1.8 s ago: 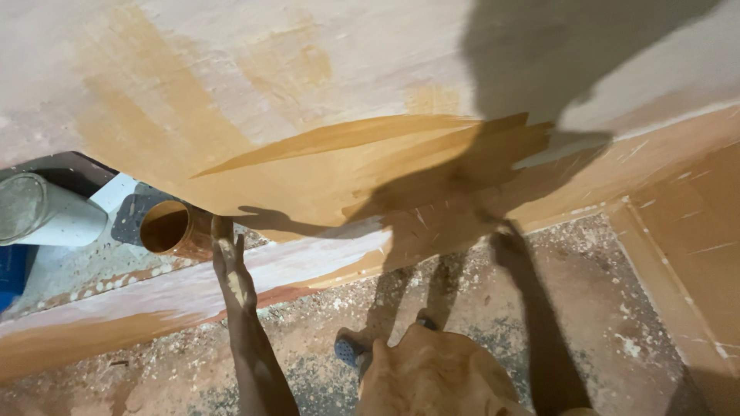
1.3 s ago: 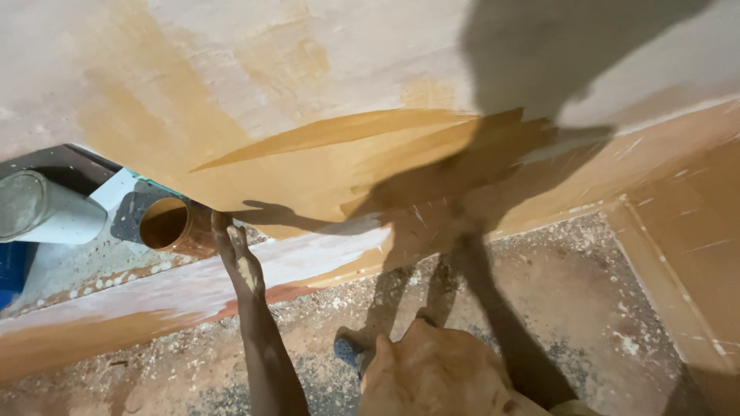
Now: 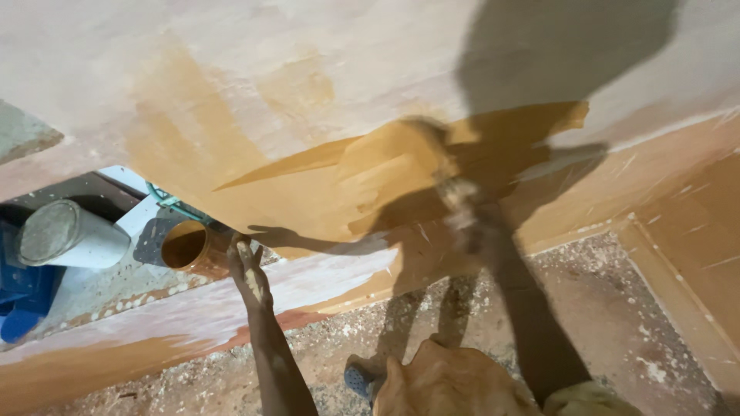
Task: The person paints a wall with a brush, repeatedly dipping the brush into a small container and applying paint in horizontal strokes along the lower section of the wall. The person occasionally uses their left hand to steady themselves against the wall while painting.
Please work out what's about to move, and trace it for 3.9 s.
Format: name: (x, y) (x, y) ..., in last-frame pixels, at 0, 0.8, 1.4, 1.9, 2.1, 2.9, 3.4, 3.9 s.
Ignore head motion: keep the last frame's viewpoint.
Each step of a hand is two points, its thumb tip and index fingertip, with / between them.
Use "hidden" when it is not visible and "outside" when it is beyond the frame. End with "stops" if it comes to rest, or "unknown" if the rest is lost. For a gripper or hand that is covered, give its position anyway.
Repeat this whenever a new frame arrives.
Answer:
wide flat paintbrush: (432, 164) (381, 251) (498, 216) (380, 249) (355, 205) (320, 257) (259, 247) (352, 247)
left hand: (241, 244)/(240, 230) (248, 242)/(246, 229) (259, 250)/(241, 236) (265, 254)/(249, 235) (263, 254)/(261, 236) (240, 269)/(256, 245) (247, 277)/(252, 251) (265, 276)/(264, 254)
right hand: (475, 223)/(472, 201) (416, 271)/(411, 260) (501, 246)/(508, 230) (407, 283)/(395, 256) (404, 268)/(387, 236) (352, 296)/(339, 275) (280, 282)/(280, 253) (374, 291)/(374, 265)

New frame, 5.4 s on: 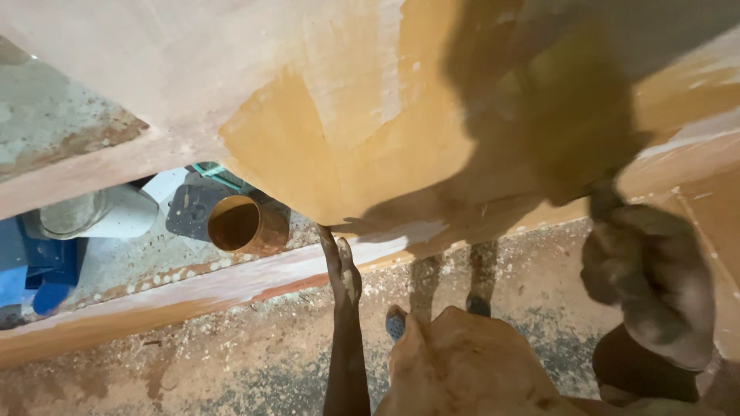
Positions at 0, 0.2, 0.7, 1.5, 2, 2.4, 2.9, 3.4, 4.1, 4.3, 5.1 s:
wide flat paintbrush: (584, 150) (529, 150) (448, 253) (349, 218) (446, 200) (528, 123) (486, 215) (466, 205) (502, 209) (569, 185) (412, 201)
left hand: (343, 242)/(319, 221) (343, 246)/(321, 224) (344, 245)/(319, 226) (351, 260)/(344, 239) (361, 259)/(356, 237) (427, 240)/(405, 207) (478, 268)/(464, 244) (501, 248)/(504, 229) (502, 252)/(488, 236) (533, 243)/(520, 220) (457, 242)/(440, 226)
right hand: (604, 263)/(605, 214) (537, 230)/(543, 198) (467, 295)/(461, 268) (385, 276)/(377, 237) (465, 259)/(464, 221) (528, 208)/(539, 166) (502, 253)/(500, 229) (522, 265)/(513, 219) (635, 156)/(671, 104) (664, 118)/(723, 63) (660, 85)/(694, 24)

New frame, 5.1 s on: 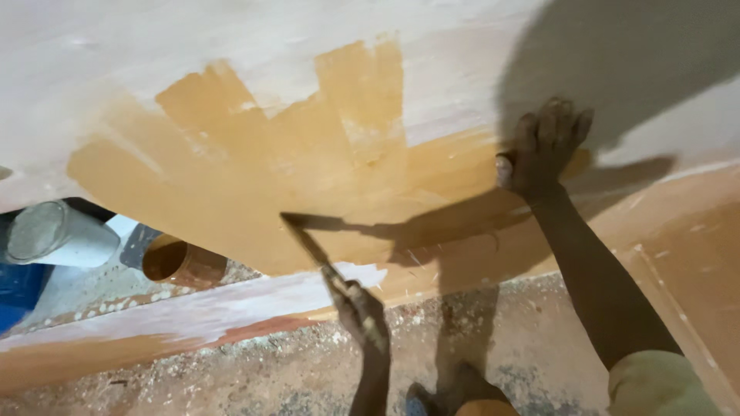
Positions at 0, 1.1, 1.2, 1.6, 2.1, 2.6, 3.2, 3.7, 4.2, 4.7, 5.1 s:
wide flat paintbrush: (312, 248) (440, 254) (436, 265) (351, 187) (412, 242) (445, 197) (463, 113) (483, 257) (341, 278) (437, 269) (358, 284)
left hand: (350, 290)/(341, 273) (443, 289)/(433, 265) (433, 291)/(425, 266) (364, 284)/(346, 241) (412, 285)/(407, 263) (439, 241)/(432, 214) (443, 204)/(433, 167) (462, 296)/(463, 274) (348, 315)/(346, 295) (427, 309)/(416, 285) (367, 316)/(363, 302)
right hand: (506, 158)/(526, 108) (491, 150)/(501, 114) (492, 148)/(503, 112) (492, 147)/(503, 113) (496, 151)/(507, 116) (488, 153)/(496, 121) (501, 149)/(511, 115) (503, 151)/(512, 115) (519, 151)/(528, 109) (512, 151)/(525, 109) (519, 151)/(530, 110)

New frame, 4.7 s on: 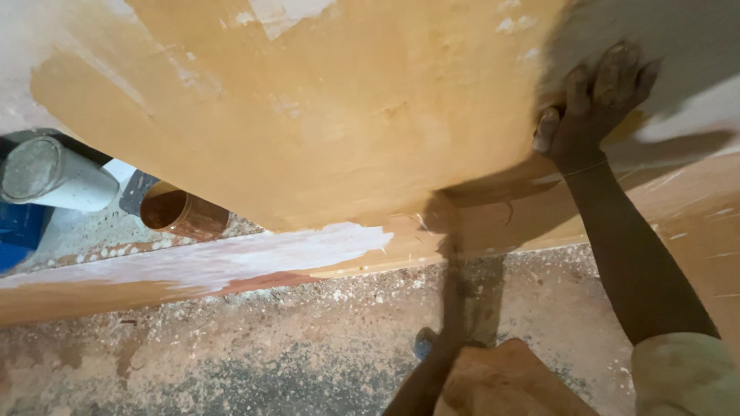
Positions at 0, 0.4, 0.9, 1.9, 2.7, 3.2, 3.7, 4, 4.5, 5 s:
wide flat paintbrush: (450, 239) (366, 249) (373, 248) (355, 224) (237, 221) (396, 143) (189, 196) (473, 158) (451, 174) (461, 211)
left hand: (436, 279)/(426, 254) (373, 282)/(371, 267) (384, 270)/(374, 251) (373, 266)/(356, 246) (265, 257)/(254, 228) (396, 224)/(389, 185) (247, 238)/(205, 219) (422, 234)/(431, 201) (437, 224)/(449, 206) (456, 255)/(457, 230)
right hand: (554, 111)/(577, 61) (561, 112)/(581, 64) (558, 111)/(580, 63) (555, 107)/(576, 64) (559, 101)/(577, 59) (555, 106)/(571, 63) (550, 105)/(571, 60) (548, 89)/(575, 61) (546, 110)/(563, 74) (531, 114)/(548, 76)

